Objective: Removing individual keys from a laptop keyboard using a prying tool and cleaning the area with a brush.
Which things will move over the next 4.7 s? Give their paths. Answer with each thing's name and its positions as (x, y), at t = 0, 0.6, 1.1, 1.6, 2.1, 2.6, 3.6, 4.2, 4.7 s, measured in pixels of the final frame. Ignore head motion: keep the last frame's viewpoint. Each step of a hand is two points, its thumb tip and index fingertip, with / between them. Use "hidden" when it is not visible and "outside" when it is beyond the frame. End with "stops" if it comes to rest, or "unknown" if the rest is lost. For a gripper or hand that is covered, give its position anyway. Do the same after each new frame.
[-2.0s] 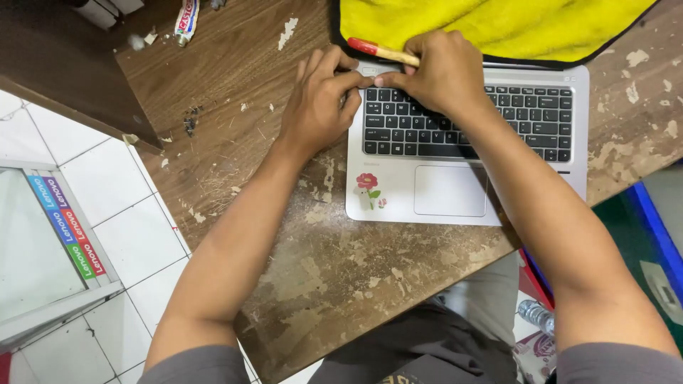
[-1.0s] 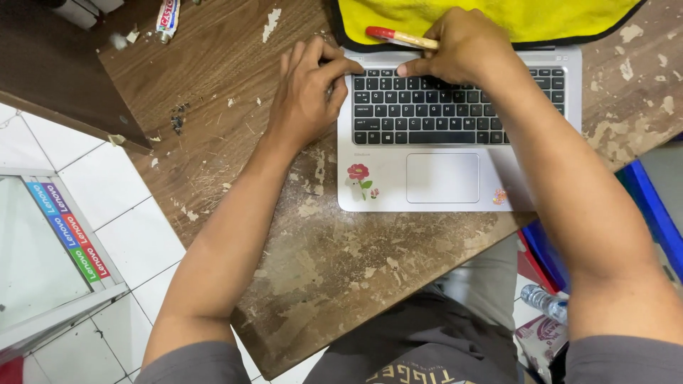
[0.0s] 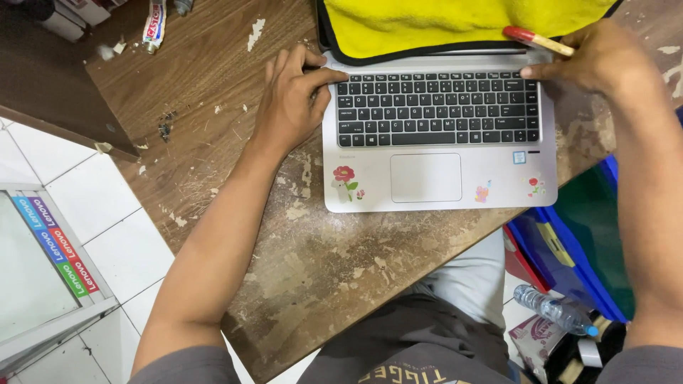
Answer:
small wooden brush with red-tipped handle: (561, 49) (576, 52) (376, 54) (379, 54) (360, 57) (357, 56) (355, 55) (361, 57) (361, 57)
left hand: (328, 85)/(345, 76) (329, 86)/(339, 85) (347, 101)/(343, 76) (345, 94)/(343, 87) (334, 89)/(342, 90) (327, 92)/(339, 84) (345, 96)/(343, 87) (326, 95)/(339, 82) (343, 97)/(344, 84)
right hand: (524, 76)/(554, 61) (536, 68)/(570, 77) (351, 73)/(360, 60) (379, 72)/(384, 50) (349, 103)/(346, 84) (344, 99)/(344, 88) (350, 90)/(352, 91) (353, 93)/(353, 86) (348, 91)/(350, 86)

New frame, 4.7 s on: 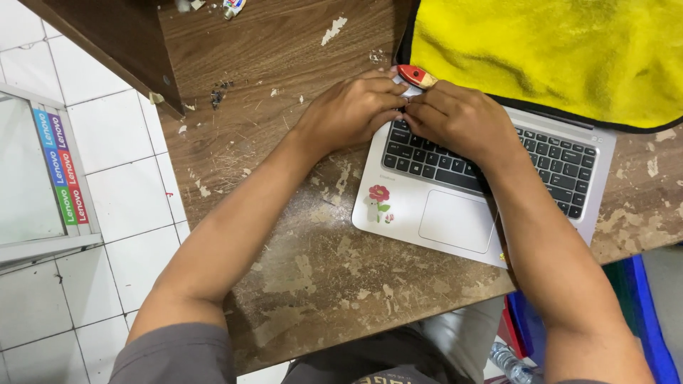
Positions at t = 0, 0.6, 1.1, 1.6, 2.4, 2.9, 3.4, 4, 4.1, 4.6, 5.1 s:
small wooden brush with red-tipped handle: (434, 84) (432, 81) (454, 73) (441, 75) (425, 95) (416, 103) (423, 86) (421, 84) (428, 83) (437, 75) (430, 82)
left hand: (404, 117)/(409, 105) (394, 83)/(396, 87) (390, 74)/(387, 87) (391, 75)/(389, 86) (390, 75)/(387, 86) (393, 78)/(389, 87) (396, 84)/(396, 82) stops
right hand: (409, 112)/(413, 109) (430, 91)/(428, 87) (447, 93)/(455, 86) (416, 90)/(426, 81) (410, 102)/(410, 94) (402, 106)/(408, 106) (404, 103)/(415, 93) (405, 101)/(418, 94) (403, 100)/(410, 88) (409, 96)/(414, 83) (408, 100)/(409, 91)

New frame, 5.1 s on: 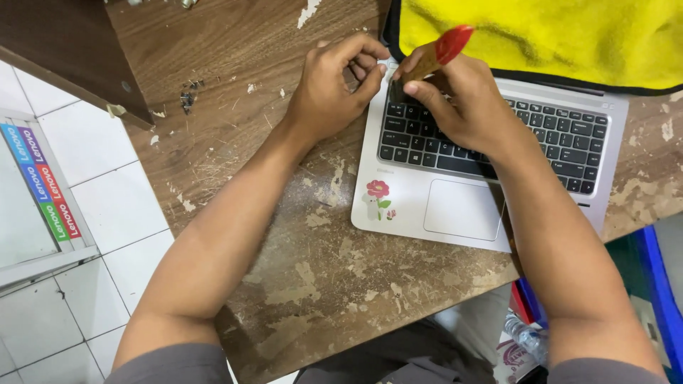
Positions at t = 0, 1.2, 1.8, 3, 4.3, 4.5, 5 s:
small wooden brush with red-tipped handle: (425, 64) (429, 64) (421, 67) (417, 95) (357, 135) (353, 115) (365, 119)
left hand: (386, 68)/(390, 62) (378, 67)/(394, 57) (379, 66)/(394, 65) (326, 137)/(349, 151) (324, 146)/(332, 144) (321, 151)/(327, 133) (333, 153)/(339, 142)
right hand: (402, 87)/(403, 76) (409, 88)/(407, 77) (396, 94)/(404, 77) (391, 117)/(404, 106) (341, 158)/(347, 146) (339, 137)/(351, 129) (348, 133)/(358, 127)

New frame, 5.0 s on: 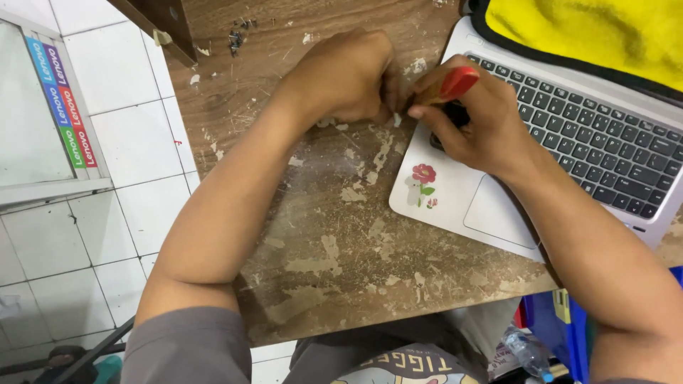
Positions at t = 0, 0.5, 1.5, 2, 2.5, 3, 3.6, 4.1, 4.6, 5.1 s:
small wooden brush with red-tipped handle: (433, 94) (436, 112) (430, 117) (425, 111) (429, 112) (429, 108) (428, 112) (431, 115) (435, 108) (434, 118)
small black keycap with pale underside: (397, 119) (390, 124) hidden hidden hidden (382, 133) stops
left hand: (385, 127)/(394, 116) (380, 118)/(400, 119) (373, 128)/(392, 125) (380, 131)/(382, 117) (375, 128)/(381, 119) (368, 121)/(385, 121) (379, 126)/(386, 127) (373, 127)/(385, 124) (353, 115)/(381, 116) (345, 107)/(380, 111)
right hand: (410, 107)/(423, 102) (407, 126)/(414, 122) (400, 134)/(411, 124) (398, 130)/(405, 120) (401, 130)/(405, 132) (403, 124)/(408, 111) (400, 129)/(411, 124) (399, 138)/(405, 125) (401, 128)/(410, 112) (399, 141)/(404, 124)

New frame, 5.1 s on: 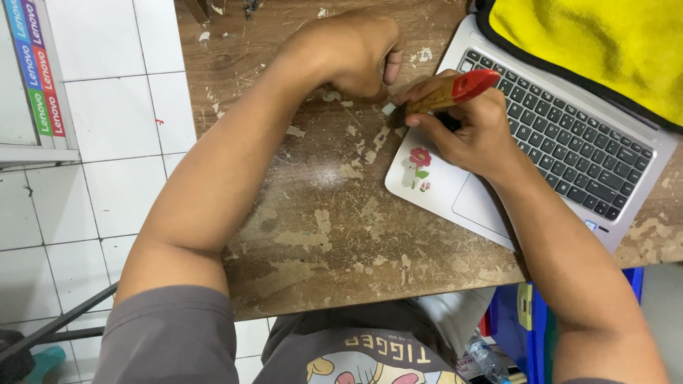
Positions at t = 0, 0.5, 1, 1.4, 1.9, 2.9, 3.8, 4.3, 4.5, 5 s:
small wooden brush with red-tipped handle: (440, 98) (435, 97) (424, 102) (426, 89) (426, 92) (430, 84) (430, 98) (417, 127) (418, 122) (394, 155)
small black keycap with pale underside: (388, 109) (386, 111) (385, 110) (384, 110) (386, 111) (384, 114) (375, 121) (375, 121) (374, 121) (368, 149)
left hand: (354, 82)/(387, 90) (358, 83)/(390, 91) (368, 94)/(390, 87) (369, 88)/(388, 88) (370, 90)/(391, 84) (363, 86)/(387, 85) (377, 115)/(377, 98) (379, 196)/(356, 139) (384, 183)/(363, 137) (376, 209)/(366, 163)
right hand: (404, 118)/(410, 102) (397, 116)/(406, 106) (393, 119)/(402, 114) (402, 95)/(414, 85) (401, 96)/(416, 90) (405, 94)/(415, 88) (399, 119)/(411, 105) (385, 148)/(394, 134) (390, 139)/(399, 123) (375, 172)/(376, 161)

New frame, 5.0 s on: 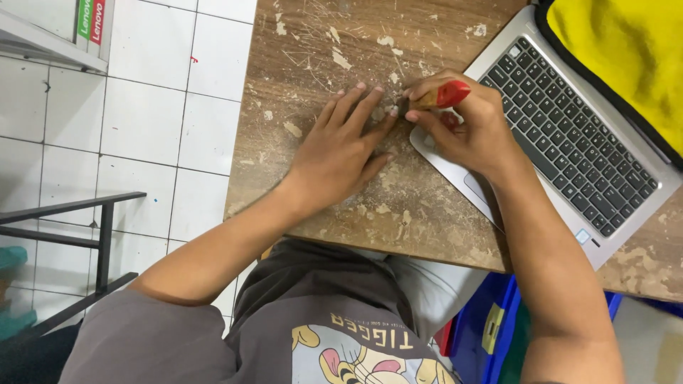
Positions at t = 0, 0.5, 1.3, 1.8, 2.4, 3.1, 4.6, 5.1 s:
small wooden brush with red-tipped handle: (431, 99) (435, 94) (440, 92) (430, 99) (455, 65) (420, 90) (414, 103) (414, 103)
small black keycap with pale underside: (398, 112) (395, 117) (389, 125) (385, 123) (385, 126) (402, 148) (501, 65) (505, 61)
left hand: (395, 157)/(397, 114) (395, 152)/(391, 119) (386, 135)/(381, 127) (383, 135)/(381, 129) (392, 136)/(391, 124) (402, 154)/(409, 158) (518, 24)/(548, 7) (517, 31)/(553, 17)
right hand: (408, 114)/(414, 99) (410, 114)/(418, 103) (406, 113)/(405, 101) (397, 112)/(398, 105) (426, 83)/(478, 30) (421, 88)/(455, 40) (530, 50)/(525, 42) (531, 45)/(529, 37)

